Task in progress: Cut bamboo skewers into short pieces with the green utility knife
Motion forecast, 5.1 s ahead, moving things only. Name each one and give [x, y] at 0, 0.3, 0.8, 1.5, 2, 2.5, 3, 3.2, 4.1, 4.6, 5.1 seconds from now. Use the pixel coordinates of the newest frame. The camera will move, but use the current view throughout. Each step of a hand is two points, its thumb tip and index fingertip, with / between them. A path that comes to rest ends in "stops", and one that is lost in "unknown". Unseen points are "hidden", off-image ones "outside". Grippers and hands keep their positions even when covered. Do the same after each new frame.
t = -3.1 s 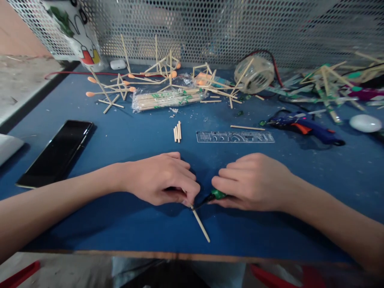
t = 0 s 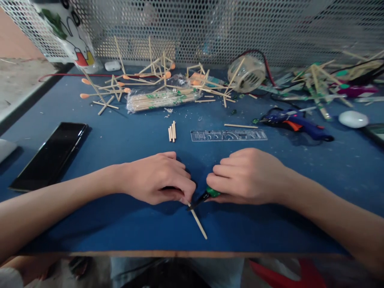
green utility knife: [213, 191] [216, 188] [209, 194] [212, 190] [207, 199] [216, 189] [208, 198] [220, 186] [209, 196] [225, 182] [219, 186]
right hand: [209, 197]/[219, 186] [209, 198]/[219, 185] [210, 197]/[219, 184] [209, 199]/[218, 187] [208, 198]/[218, 187] [208, 198]/[218, 188] [207, 198]/[217, 187] [209, 196]/[220, 186] [208, 199]/[219, 188] [217, 191]/[230, 181] [215, 191]/[226, 182]

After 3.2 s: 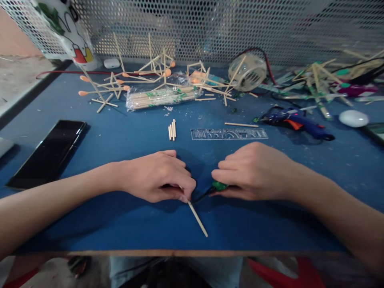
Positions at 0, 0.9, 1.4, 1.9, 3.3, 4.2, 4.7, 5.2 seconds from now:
green utility knife: [220, 186] [209, 195] [226, 181] [219, 185] [213, 192] [207, 200] [214, 193] [208, 198]
right hand: [209, 195]/[220, 186] [208, 198]/[220, 187] [217, 190]/[231, 180] [215, 190]/[226, 181] [210, 197]/[221, 185] [205, 201]/[216, 189] [206, 204]/[216, 188] [206, 200]/[217, 188]

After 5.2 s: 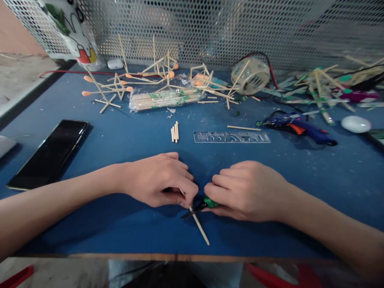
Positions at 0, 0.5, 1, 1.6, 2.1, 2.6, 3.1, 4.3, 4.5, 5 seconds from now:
green utility knife: [211, 202] [217, 197] [217, 195] [218, 195] [211, 201] [219, 194] [209, 206] [217, 198] [222, 193] [210, 202]

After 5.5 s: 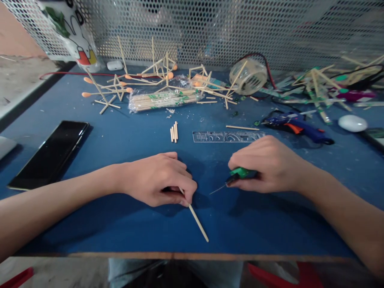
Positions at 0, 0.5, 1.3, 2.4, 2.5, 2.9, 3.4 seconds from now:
green utility knife: [242, 173] [225, 188] [223, 192] stops
bamboo skewer: [195, 216] [192, 212] stops
right hand: [226, 185]/[235, 176] [216, 197]/[223, 183] [218, 196]/[219, 184] [216, 193]/[217, 183] [216, 191]/[217, 183] [214, 195]/[219, 185] [214, 195]/[216, 184]

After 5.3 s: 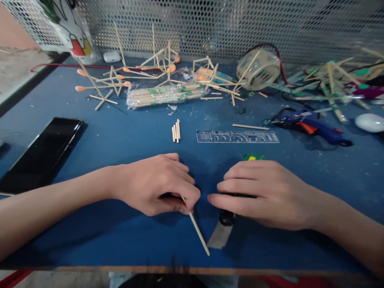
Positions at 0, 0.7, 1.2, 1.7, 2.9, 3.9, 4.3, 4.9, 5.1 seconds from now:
green utility knife: hidden [242, 195] [244, 199] [233, 193] [233, 196] [234, 200] [233, 204] [232, 189] [232, 192]

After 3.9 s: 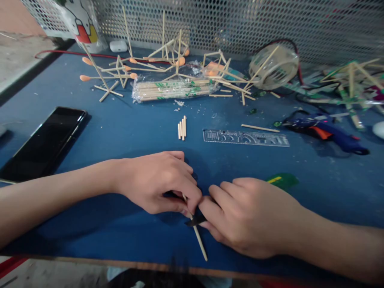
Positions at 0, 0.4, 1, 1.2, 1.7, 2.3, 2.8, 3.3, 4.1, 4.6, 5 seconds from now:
green utility knife: [241, 204] [240, 208] [239, 192] [239, 195] [244, 204] [246, 198] [246, 210] [254, 202] [251, 199] [244, 215] [247, 209]
right hand: [206, 214]/[214, 210] [203, 216]/[213, 211] [204, 219]/[217, 206] [202, 217]/[215, 208] [204, 217]/[216, 214] [205, 219]/[218, 217] [212, 212]/[216, 215] [213, 216]/[221, 219] [209, 218]/[224, 219] [211, 216]/[219, 221] [213, 215]/[219, 219]

